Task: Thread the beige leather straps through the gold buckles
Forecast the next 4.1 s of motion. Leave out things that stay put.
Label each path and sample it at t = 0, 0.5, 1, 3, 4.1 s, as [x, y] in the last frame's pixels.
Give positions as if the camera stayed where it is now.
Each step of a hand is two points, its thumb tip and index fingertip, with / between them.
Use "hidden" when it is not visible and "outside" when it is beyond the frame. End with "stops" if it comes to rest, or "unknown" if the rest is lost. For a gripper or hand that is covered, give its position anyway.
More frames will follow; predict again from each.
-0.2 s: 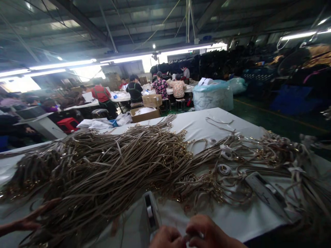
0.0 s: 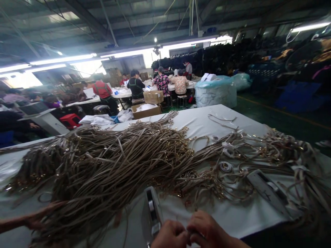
beige leather strap with gold buckle and clasps: [188, 241] [185, 229] [179, 230] [136, 142] hidden
left hand: [190, 235]/outside [183, 227]/[184, 241] [178, 230]/outside [90, 158]/[86, 156] [188, 178]/[190, 179]
right hand: [189, 240]/[191, 240] [187, 232]/[188, 232] [182, 235]/[183, 234] [176, 132]/[175, 130] [213, 182]/[215, 186]

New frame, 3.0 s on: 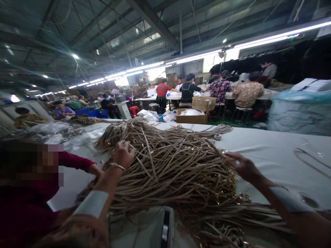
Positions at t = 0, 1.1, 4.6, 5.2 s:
left hand: [133, 151]/[132, 147] [232, 242]/[235, 245] outside unknown
right hand: [229, 161]/[228, 156] outside unknown

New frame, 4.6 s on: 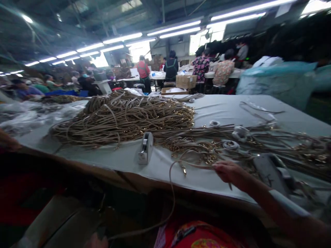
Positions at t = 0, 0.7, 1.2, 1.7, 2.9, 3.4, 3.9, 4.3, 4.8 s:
long beige leather strap: [172, 196] [193, 206] [182, 193] [173, 181] [204, 210] [187, 194] [186, 198] [176, 192] [178, 193]
short beige strap with gold buckle: hidden hidden hidden [194, 148] [193, 187] [197, 194] [194, 209] [192, 203] [192, 205]
left hand: [111, 221]/[109, 223] [188, 211]/[190, 205] unknown
right hand: [214, 164]/[223, 171] [203, 200]/[206, 206] [180, 157]/[180, 157] [194, 154]/[190, 152] [196, 192]/[189, 197] [198, 184]/[191, 186] [193, 191]/[191, 193] [190, 197]/[190, 200] [191, 202]/[186, 195]

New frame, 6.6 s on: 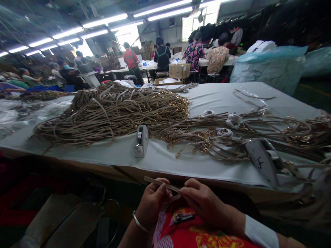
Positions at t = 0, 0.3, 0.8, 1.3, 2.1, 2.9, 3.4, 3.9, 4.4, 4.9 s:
long beige leather strap: [164, 185] [165, 184] [165, 183] [165, 182] [168, 182] [178, 174] [188, 175] [193, 190] [196, 211] [179, 201]
short beige strap with gold buckle: [175, 198] [172, 200] [172, 200] [173, 201] [177, 198] [186, 189] [185, 191] [182, 199] stops
left hand: [166, 184]/[168, 183] [164, 181]/[163, 181] [162, 179]/[160, 178] [166, 181]/[164, 179] [179, 192]/[179, 190] [183, 192]/[189, 189] [185, 196]/[190, 196] [180, 202]/[182, 201] [196, 211]/[202, 213] [181, 203]/[178, 214]
right hand: [186, 196]/[179, 197] [185, 196]/[179, 198] [186, 196]/[180, 199] [186, 196]/[182, 202] [185, 196]/[181, 201] [189, 195]/[180, 186] [189, 195]/[188, 198] [185, 201]/[186, 206] [186, 207]/[190, 208] [188, 203]/[187, 202]

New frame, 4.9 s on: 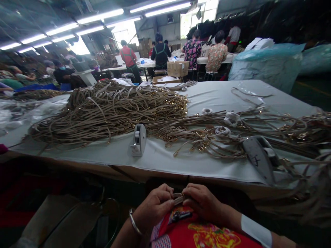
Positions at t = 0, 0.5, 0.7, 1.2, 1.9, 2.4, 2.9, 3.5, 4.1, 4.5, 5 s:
long beige leather strap: [176, 200] [177, 201] [182, 193] [187, 189] [181, 188] [182, 185] [179, 190] [191, 184] stops
short beige strap with gold buckle: [180, 198] [183, 202] [172, 195] [181, 201] [182, 193] [179, 194] [183, 191] stops
left hand: [178, 203]/[174, 213] [175, 187]/[182, 201] [160, 179]/[173, 186] [181, 192]/[183, 209] [172, 192]/[178, 190] [183, 206]/[183, 190] [175, 193]/[173, 205] [178, 197]/[179, 199] [178, 194]/[179, 198] [178, 193]/[179, 197] [178, 190]/[183, 194]
right hand: [184, 202]/[184, 201] [188, 205]/[188, 204] [192, 190]/[194, 193] [192, 179]/[188, 179] [192, 193]/[190, 192] [181, 194]/[178, 196] [184, 188]/[192, 197] [186, 198]/[183, 194] [184, 198]/[181, 196] [182, 198]/[178, 199] [185, 193]/[189, 204]

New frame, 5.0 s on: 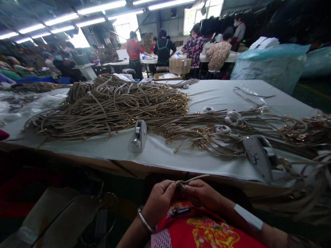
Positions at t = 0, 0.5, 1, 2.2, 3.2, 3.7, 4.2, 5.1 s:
long beige leather strap: [191, 180] [191, 179] [170, 177] [169, 182] [172, 189] [175, 188] [177, 187] [178, 186]
short beige strap with gold buckle: [182, 185] [181, 184] [192, 181] [192, 184] [178, 188] [180, 188] [180, 186] [185, 186]
left hand: [179, 184]/[183, 189] [174, 180]/[176, 187] [151, 175]/[153, 183] [151, 179]/[148, 187] [182, 190]/[181, 193] [184, 190]/[181, 196] [183, 190]/[180, 200] [183, 190]/[183, 193]
right hand: [185, 188]/[188, 198] [187, 187]/[184, 192] [213, 188]/[197, 177] [207, 186]/[194, 178] [181, 190]/[181, 192] [181, 190]/[183, 193] [178, 193]/[178, 190] [189, 199]/[182, 186]

